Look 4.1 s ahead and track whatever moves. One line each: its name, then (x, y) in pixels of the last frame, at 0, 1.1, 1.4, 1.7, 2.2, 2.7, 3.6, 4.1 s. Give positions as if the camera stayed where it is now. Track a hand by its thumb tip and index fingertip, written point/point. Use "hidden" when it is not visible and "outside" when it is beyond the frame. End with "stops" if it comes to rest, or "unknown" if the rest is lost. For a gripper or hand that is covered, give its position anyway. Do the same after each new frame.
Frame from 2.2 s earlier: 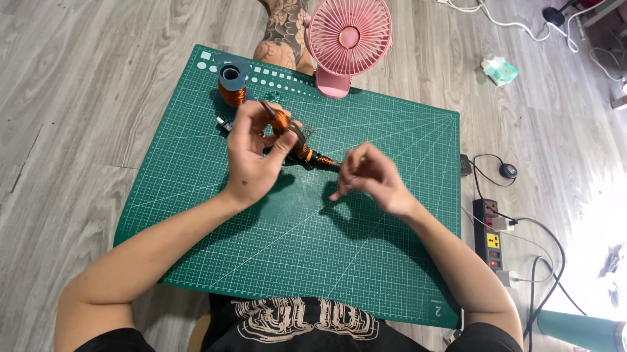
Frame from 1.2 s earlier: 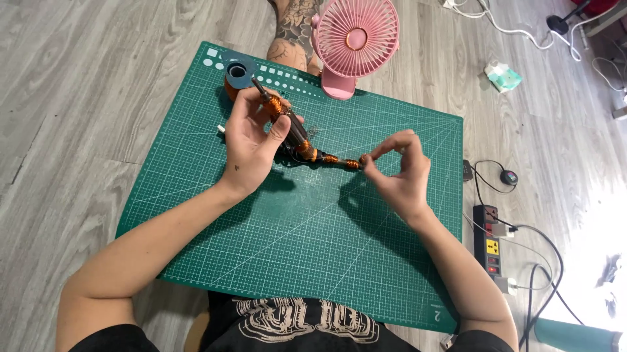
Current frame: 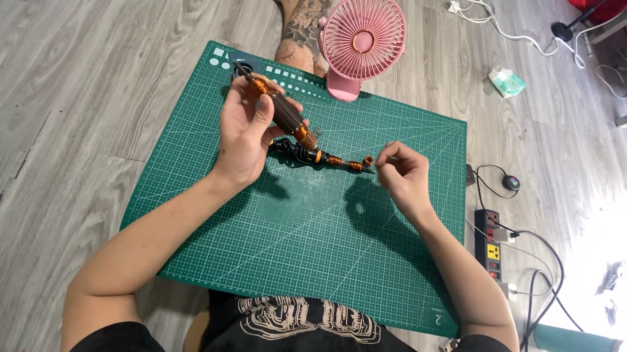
copper-wound motor armature: (285, 113) (294, 126) (310, 152) (305, 151) (273, 115) (254, 92) (237, 83) (246, 90)
left hand: (265, 94)/(264, 85) (277, 114)/(277, 95) (305, 149)/(300, 122) (299, 147)/(296, 119) (287, 105)/(270, 85) (273, 89)/(247, 68) (253, 68)/(229, 50) (247, 73)/(227, 57)
right hand: (382, 168)/(377, 167) (344, 182)/(355, 191) (337, 201)/(348, 206) (344, 183)/(355, 191) (373, 142)/(377, 151) (410, 142)/(416, 178) (382, 143)/(394, 159) (368, 155)/(368, 154)

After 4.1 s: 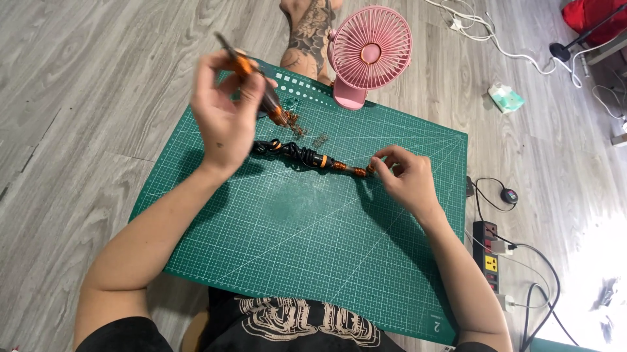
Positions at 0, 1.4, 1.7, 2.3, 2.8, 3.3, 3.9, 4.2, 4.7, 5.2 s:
copper-wound motor armature: (263, 92) (237, 83) (297, 135) (318, 166) (307, 148) (261, 103) (231, 87) (240, 87) (324, 195) (323, 189)
left hand: (265, 76)/(247, 60) (253, 66)/(245, 51) (315, 129)/(316, 121) (334, 165)/(337, 157) (318, 140)/(325, 138) (274, 90)/(280, 91) (231, 63)/(235, 66) (249, 70)/(250, 67) (336, 198)/(338, 196) (336, 191)/(337, 184)
right hand: (374, 161)/(374, 161) (401, 149)/(418, 137) (363, 171)/(383, 141) (370, 173)/(367, 164) (426, 152)/(409, 147) (384, 157)/(381, 160) (393, 151)/(397, 162) (396, 151)/(399, 152) (390, 157)/(364, 172) (356, 184)/(345, 188)

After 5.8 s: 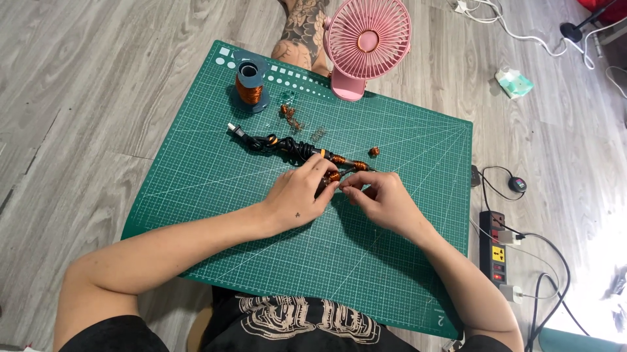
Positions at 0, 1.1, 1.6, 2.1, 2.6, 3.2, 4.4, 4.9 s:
copper-wound motor armature: (321, 183) (322, 200) (320, 181) (317, 175) (325, 185) (329, 196) (325, 182) (324, 183)
left hand: (334, 182)/(333, 173) (339, 200)/(343, 182) (336, 182)/(333, 170) (333, 176)/(331, 163) (339, 187)/(338, 173) (339, 193)/(350, 179) (342, 185)/(340, 168) (338, 189)/(335, 171)
right hand: (347, 190)/(343, 190) (357, 168)/(356, 170) (354, 173)/(354, 172) (356, 191)/(347, 191) (352, 189)/(340, 188) (372, 173)/(349, 171) (356, 182)/(341, 179) (361, 173)/(342, 169)

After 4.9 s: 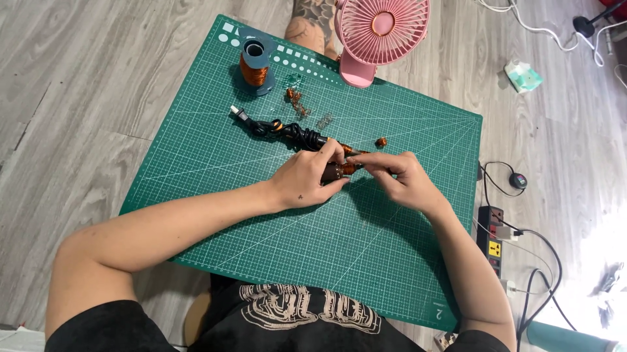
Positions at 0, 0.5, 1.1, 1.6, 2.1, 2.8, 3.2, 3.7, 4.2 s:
copper-wound motor armature: (330, 173) (333, 186) (330, 165) (331, 170) (331, 174) (332, 175) (332, 175) (334, 180) (331, 166)
left hand: (344, 179)/(342, 161) (346, 189)/(353, 178) (345, 170)/(342, 153) (346, 173)/(341, 160) (347, 177)/(341, 164) (346, 180)/(343, 166) (347, 180)/(341, 166) (344, 185)/(344, 170) (345, 172)/(344, 156)
right hand: (368, 163)/(350, 159) (371, 155)/(355, 148) (362, 173)/(358, 172) (359, 169)/(356, 171) (359, 165)/(356, 169) (360, 165)/(360, 170) (357, 166)/(359, 167) (358, 163)/(360, 161) (355, 172)/(354, 168)

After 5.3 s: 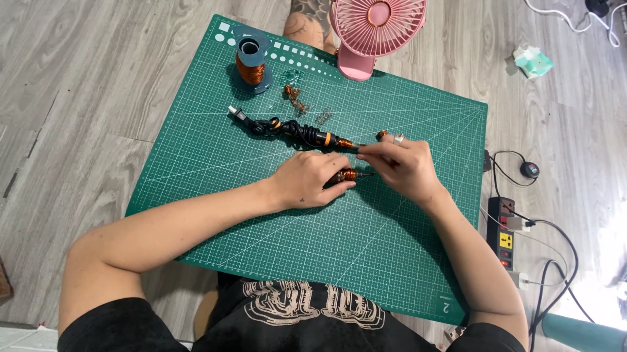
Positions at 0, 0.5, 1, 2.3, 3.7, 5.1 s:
copper-wound motor armature: (333, 178) (330, 164) (329, 165) (330, 166) (331, 168) (328, 185)
left hand: (350, 182)/(346, 169) (347, 172)/(344, 154) (351, 179)/(345, 154) (341, 169)/(344, 154) (341, 173)/(342, 156) (346, 190)/(340, 179)
right hand: (364, 153)/(364, 154) (357, 170)/(353, 166) (360, 170)/(355, 172) (361, 173)/(356, 170) (358, 168)/(355, 169) (349, 173)/(356, 169)

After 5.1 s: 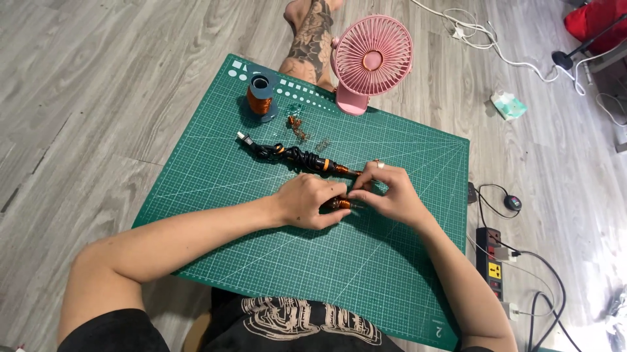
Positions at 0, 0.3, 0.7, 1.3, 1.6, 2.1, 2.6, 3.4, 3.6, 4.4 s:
copper-wound motor armature: (329, 204) (330, 205) (330, 201) (326, 173) (329, 176) (329, 179) (330, 181) stops
left hand: (346, 210)/(340, 200) (347, 212)/(338, 198) (344, 211)/(343, 194) (343, 177)/(340, 163) (350, 183)/(345, 165) (339, 186)/(345, 167) (340, 188)/(348, 166) (341, 185)/(349, 159) stops
right hand: (348, 194)/(355, 191) (350, 194)/(356, 190) (349, 190)/(355, 187) (349, 181)/(345, 175) (352, 183)/(347, 176) (354, 179)/(349, 180) (352, 180)/(351, 179) (355, 176)/(353, 168) (352, 180)/(354, 173) (353, 178)/(356, 164)

